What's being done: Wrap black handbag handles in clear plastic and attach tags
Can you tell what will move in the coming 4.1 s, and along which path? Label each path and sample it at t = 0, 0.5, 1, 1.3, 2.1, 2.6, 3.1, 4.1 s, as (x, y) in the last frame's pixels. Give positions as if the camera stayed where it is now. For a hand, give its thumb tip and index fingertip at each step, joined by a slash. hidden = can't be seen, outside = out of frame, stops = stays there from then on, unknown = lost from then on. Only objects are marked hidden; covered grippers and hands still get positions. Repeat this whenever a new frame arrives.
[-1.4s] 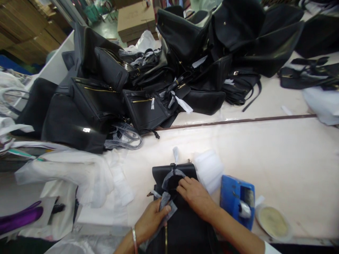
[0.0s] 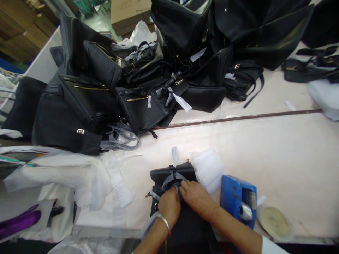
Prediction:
plastic-wrapped bag straps: (174, 183) (170, 190) (167, 193) (166, 194) (167, 195) (172, 198) stops
left hand: (179, 193)/(179, 194) (173, 199)/(174, 198) (162, 204)/(165, 204) (162, 207)/(163, 204) (168, 201)/(166, 205) (166, 197)/(167, 201) (167, 196)/(169, 203) (173, 203)/(171, 216)
right hand: (184, 191)/(182, 193) (175, 190)/(173, 191) (170, 188)/(169, 191) (169, 191)/(168, 193) unknown

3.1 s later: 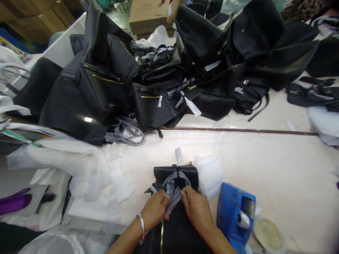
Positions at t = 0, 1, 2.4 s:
black handbag with gold zipper: (177, 215) (178, 214) (173, 220)
plastic-wrapped bag straps: (174, 196) (173, 195) (164, 147)
left hand: (170, 194)/(170, 202) (176, 202)/(172, 214) (137, 111)/(144, 119)
right hand: (186, 192)/(185, 196) (189, 186)/(188, 185) (173, 187)/(172, 183)

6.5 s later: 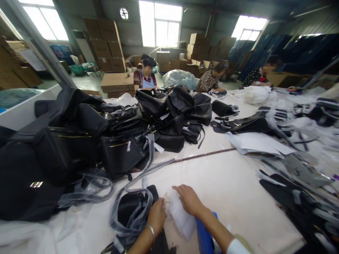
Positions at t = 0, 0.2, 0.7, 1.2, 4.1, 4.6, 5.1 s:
white foam wrapping sheet: (179, 212) (179, 211) (177, 212) (177, 215) hidden outside outside
white foam wrapping sheet: hidden hidden hidden hidden (177, 210) outside outside
left hand: (163, 208)/(168, 204) (166, 199)/(170, 198) stops
right hand: (183, 198)/(173, 189) (184, 199)/(175, 193) (179, 202)/(169, 193) (175, 203)/(170, 197) (188, 203)/(186, 206) outside outside

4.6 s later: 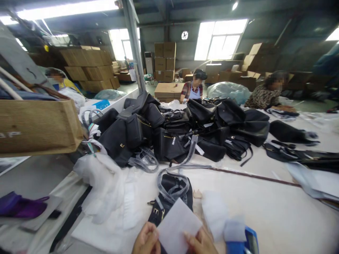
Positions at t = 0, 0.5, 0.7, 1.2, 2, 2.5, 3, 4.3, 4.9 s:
black handbag with gold zipper: (175, 208) (175, 208) (171, 228) (170, 220) (172, 223) (171, 220) (172, 220) (172, 215) (173, 212)
white foam wrapping sheet: (179, 227) (139, 222) (124, 220) (145, 210) (150, 221) (149, 219) (155, 219) (155, 214) (152, 210)
right hand: (190, 233)/(185, 216) (161, 231)/(160, 236) (153, 218)/(157, 210) (153, 210)/(152, 207) (158, 208)/(156, 205) (158, 207)/(156, 205) (160, 205)/(159, 201) (158, 205)/(159, 210) (157, 201)/(159, 209)

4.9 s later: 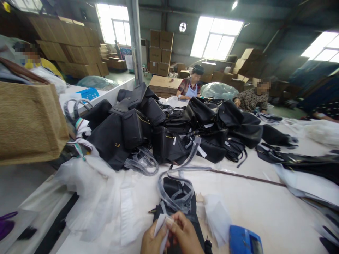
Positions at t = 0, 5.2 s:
right hand: (169, 219)/(171, 226) outside

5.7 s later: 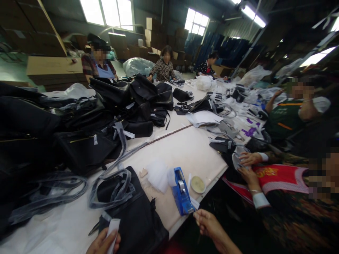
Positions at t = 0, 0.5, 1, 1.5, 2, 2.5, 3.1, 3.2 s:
black handbag with gold zipper: hidden (128, 217) (126, 224) (117, 222) (111, 220) (112, 221) (115, 229) (114, 230)
white foam wrapping sheet: hidden (111, 237) (110, 246) (104, 245) (91, 249) (102, 245) outside outside
right hand: (195, 215)/(197, 219) (192, 216)/(195, 221) (156, 225)/(155, 230) (118, 228)/(111, 223) (99, 231)/(101, 228) (108, 224)/(107, 221) (109, 230)/(110, 223) outside/(104, 244)

